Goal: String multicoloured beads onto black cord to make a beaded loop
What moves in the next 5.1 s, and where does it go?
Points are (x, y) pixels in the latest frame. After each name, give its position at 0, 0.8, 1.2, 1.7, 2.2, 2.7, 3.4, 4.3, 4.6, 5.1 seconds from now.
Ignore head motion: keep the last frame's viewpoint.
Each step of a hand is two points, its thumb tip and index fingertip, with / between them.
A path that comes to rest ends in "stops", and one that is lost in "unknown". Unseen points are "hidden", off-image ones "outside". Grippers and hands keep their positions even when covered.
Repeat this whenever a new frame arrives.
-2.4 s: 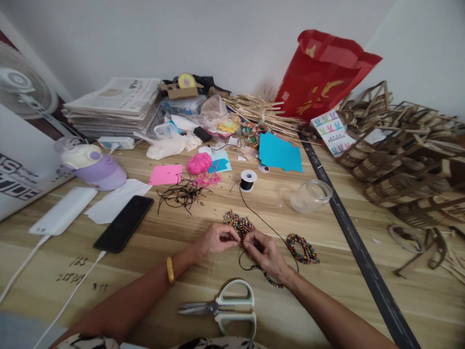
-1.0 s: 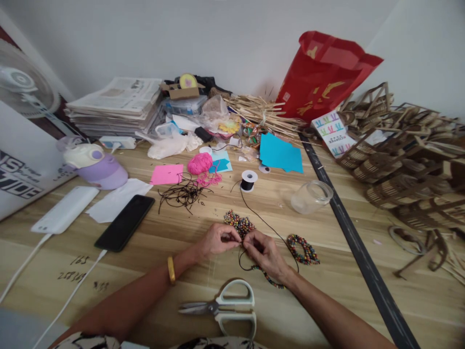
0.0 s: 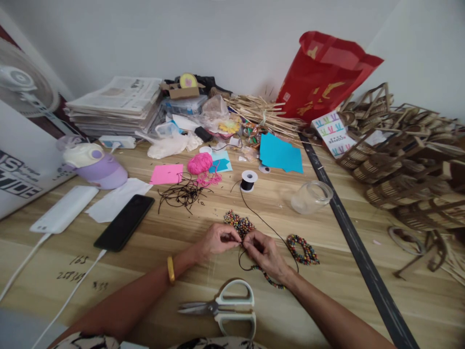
right hand: (244, 244)/(246, 250) (244, 244)/(245, 249) (242, 246)/(244, 250) (241, 249)/(244, 249) (241, 253)/(245, 250) (241, 249)/(243, 250) (243, 244)/(244, 250) stops

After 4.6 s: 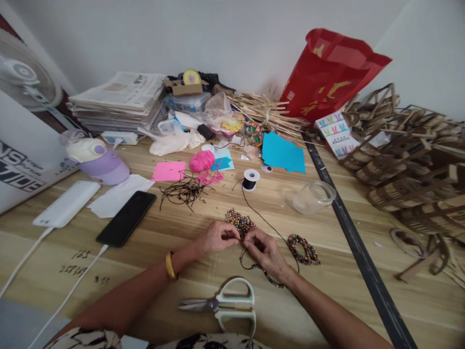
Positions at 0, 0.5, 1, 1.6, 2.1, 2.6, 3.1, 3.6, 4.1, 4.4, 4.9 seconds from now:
left hand: (236, 242)/(239, 242) (237, 243)/(240, 240) (239, 244)/(240, 241) (241, 246)/(240, 242) (241, 245)/(239, 241) (240, 245)/(240, 242) (240, 245)/(241, 243) (240, 247)/(241, 245) (243, 249)/(240, 244) (243, 247)/(239, 244) (241, 240)/(238, 240)

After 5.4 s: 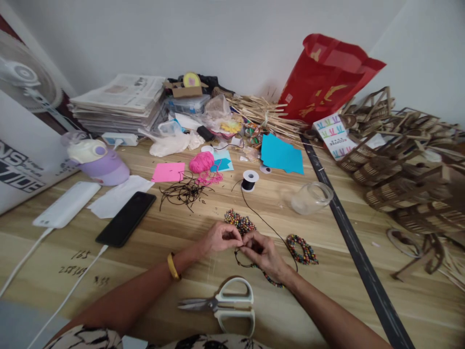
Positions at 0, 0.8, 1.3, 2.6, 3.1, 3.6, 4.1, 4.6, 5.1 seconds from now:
left hand: (243, 245)/(241, 245) (235, 238)/(236, 239) (234, 241)/(234, 244) (238, 252)/(233, 251) (231, 264)/(230, 257) (201, 244)/(202, 245) (225, 225)/(223, 231) (242, 235)/(241, 233) (242, 244)/(238, 240)
right hand: (241, 248)/(243, 249) (244, 243)/(245, 248) (244, 242)/(245, 247) (245, 242)/(246, 248) (244, 243)/(246, 248) (244, 243)/(246, 248) (245, 241)/(246, 246) stops

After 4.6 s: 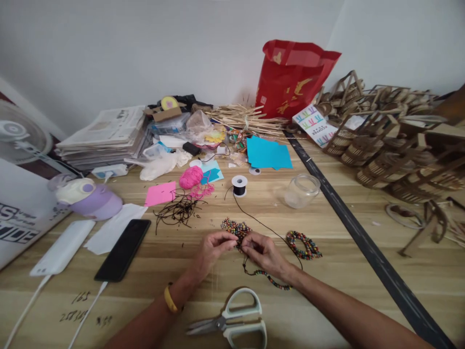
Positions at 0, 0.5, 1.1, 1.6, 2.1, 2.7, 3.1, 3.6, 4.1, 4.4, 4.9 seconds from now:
left hand: (237, 244)/(237, 242) (239, 253)/(235, 250) stops

